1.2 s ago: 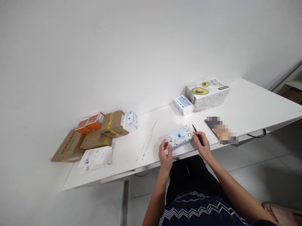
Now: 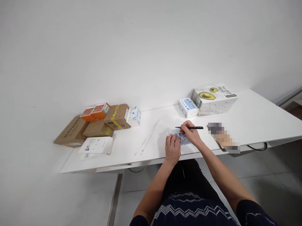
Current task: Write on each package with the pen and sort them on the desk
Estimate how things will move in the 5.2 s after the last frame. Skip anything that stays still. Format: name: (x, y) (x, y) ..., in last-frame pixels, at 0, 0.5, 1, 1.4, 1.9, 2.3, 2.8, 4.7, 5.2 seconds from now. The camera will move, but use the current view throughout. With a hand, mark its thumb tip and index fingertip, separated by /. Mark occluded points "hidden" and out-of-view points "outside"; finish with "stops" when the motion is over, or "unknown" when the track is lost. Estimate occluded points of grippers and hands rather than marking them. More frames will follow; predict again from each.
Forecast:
black pen: (190, 127) (187, 129) (186, 130) (185, 130) (184, 130) (197, 129) (194, 135) stops
smartphone with patterned case: (223, 137) (223, 137) (223, 137) (223, 137) (223, 137) (223, 137) (223, 137) (177, 148) (178, 148)
right hand: (182, 125)/(183, 128) (177, 125)/(179, 133) (176, 126)/(179, 134) (176, 127)/(180, 134) (175, 127)/(180, 134) (190, 122)/(187, 127) (197, 134)/(193, 127) (183, 141)/(169, 140) (183, 141)/(170, 140)

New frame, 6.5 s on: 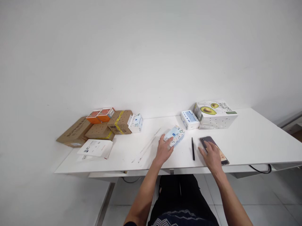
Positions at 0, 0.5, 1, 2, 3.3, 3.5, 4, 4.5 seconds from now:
blue and white tissue pack: (174, 136) (181, 119) stops
flat white power bank box: (96, 148) (96, 148) (96, 148) (155, 145) (177, 149) (177, 149) (178, 151) (178, 152)
left hand: (173, 146)/(172, 137) (181, 126)/(176, 117) (131, 127)/(125, 122) (153, 156)/(144, 148) (160, 151)/(158, 146) (161, 154)/(159, 148) stops
right hand: (200, 148)/(204, 143) (198, 149)/(196, 149) (197, 150)/(197, 150) (197, 149)/(195, 150) (198, 149)/(195, 150) (197, 149)/(195, 148) (198, 150)/(195, 148) (194, 149)/(195, 144)

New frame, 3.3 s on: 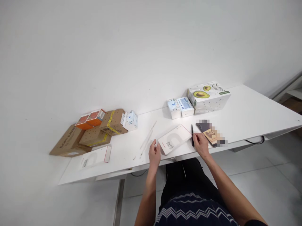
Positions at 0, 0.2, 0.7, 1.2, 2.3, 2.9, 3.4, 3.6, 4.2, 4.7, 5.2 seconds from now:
black pen: (193, 135) (193, 135) (193, 135) (192, 132) (190, 132) (190, 135) (193, 138) (194, 138) (186, 134) (185, 138) (185, 138)
left hand: (158, 144)/(155, 140) (160, 147)/(157, 141) (161, 147)/(158, 141) (161, 147)/(158, 142) (158, 144)/(158, 143) (158, 147)/(158, 143) (165, 149)/(164, 143) (174, 151)/(173, 145) (180, 148)/(178, 142) stops
right hand: (194, 135)/(192, 136) (193, 135)/(192, 135) (195, 136)/(192, 135) (191, 135)/(191, 130) (189, 138)/(187, 134) (192, 139)/(190, 134) (198, 138)/(193, 139) (198, 140)/(194, 139) (187, 134)/(185, 132) (182, 136)/(181, 136) (181, 137)/(181, 139)

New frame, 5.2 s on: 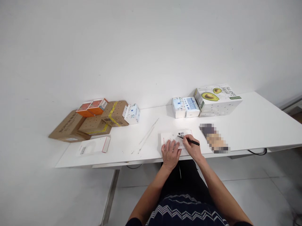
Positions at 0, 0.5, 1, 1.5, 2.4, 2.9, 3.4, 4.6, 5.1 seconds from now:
black pen: (189, 140) (195, 140) (196, 139) (198, 142) stops
smartphone with patterned case: (214, 138) (214, 138) (214, 138) (214, 137) (181, 153) (183, 151) (193, 147) (217, 142) (217, 142)
flat white power bank box: (176, 139) (177, 139) (178, 139) (178, 140) (175, 139) (173, 138) (175, 140) (176, 129) (183, 100)
left hand: (180, 149)/(179, 142) (180, 149)/(179, 143) (180, 149)/(179, 142) (180, 149)/(179, 143) (174, 150)/(174, 142) (176, 151)/(175, 143) (179, 150)/(179, 143) (163, 138)/(160, 132) (129, 147)/(130, 144)
right hand: (184, 138)/(184, 140) (191, 137)/(190, 138) (200, 143)/(193, 135) (205, 135)/(213, 129) (185, 146)/(174, 149) (187, 144)/(175, 146) (198, 141)/(188, 138) (192, 132)/(192, 128) (198, 108)/(202, 106)

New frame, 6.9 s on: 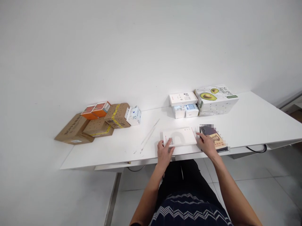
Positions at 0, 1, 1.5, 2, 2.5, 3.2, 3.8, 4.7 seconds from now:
black pen: (198, 136) (196, 137) (202, 128) (199, 128) (206, 126) (207, 127) (208, 132) (192, 133)
left hand: (172, 147)/(170, 139) (169, 147)/(166, 138) (164, 139)/(161, 134) (163, 137)/(161, 133) (164, 138)/(163, 135) (165, 136)/(164, 133) (184, 146)/(184, 138) (184, 145)/(183, 138)
right hand: (200, 139)/(197, 134) (198, 135)/(198, 135) (201, 129)/(200, 128) (199, 128)/(200, 128) (206, 130)/(205, 127) (202, 131)/(207, 127) (207, 128)/(206, 132) (185, 132)/(184, 135)

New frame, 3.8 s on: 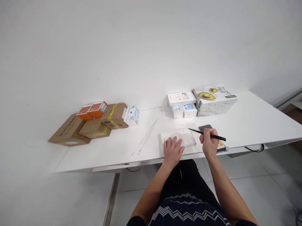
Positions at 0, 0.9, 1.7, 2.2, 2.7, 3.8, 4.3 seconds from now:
black pen: (207, 134) (191, 134) (190, 135) (194, 137) (192, 136) stops
smartphone with patterned case: (215, 139) (215, 139) (215, 139) (215, 139) (211, 135) (184, 147) (185, 147)
flat white power bank box: (179, 138) (177, 139) (176, 139) (176, 139) (176, 139) (168, 139) (168, 138)
right hand: (206, 129)/(205, 133) (184, 133)/(183, 136) (184, 133)/(184, 135) (198, 138)/(192, 130) (203, 138)/(214, 130) (188, 139)/(176, 143) (188, 139)/(176, 140)

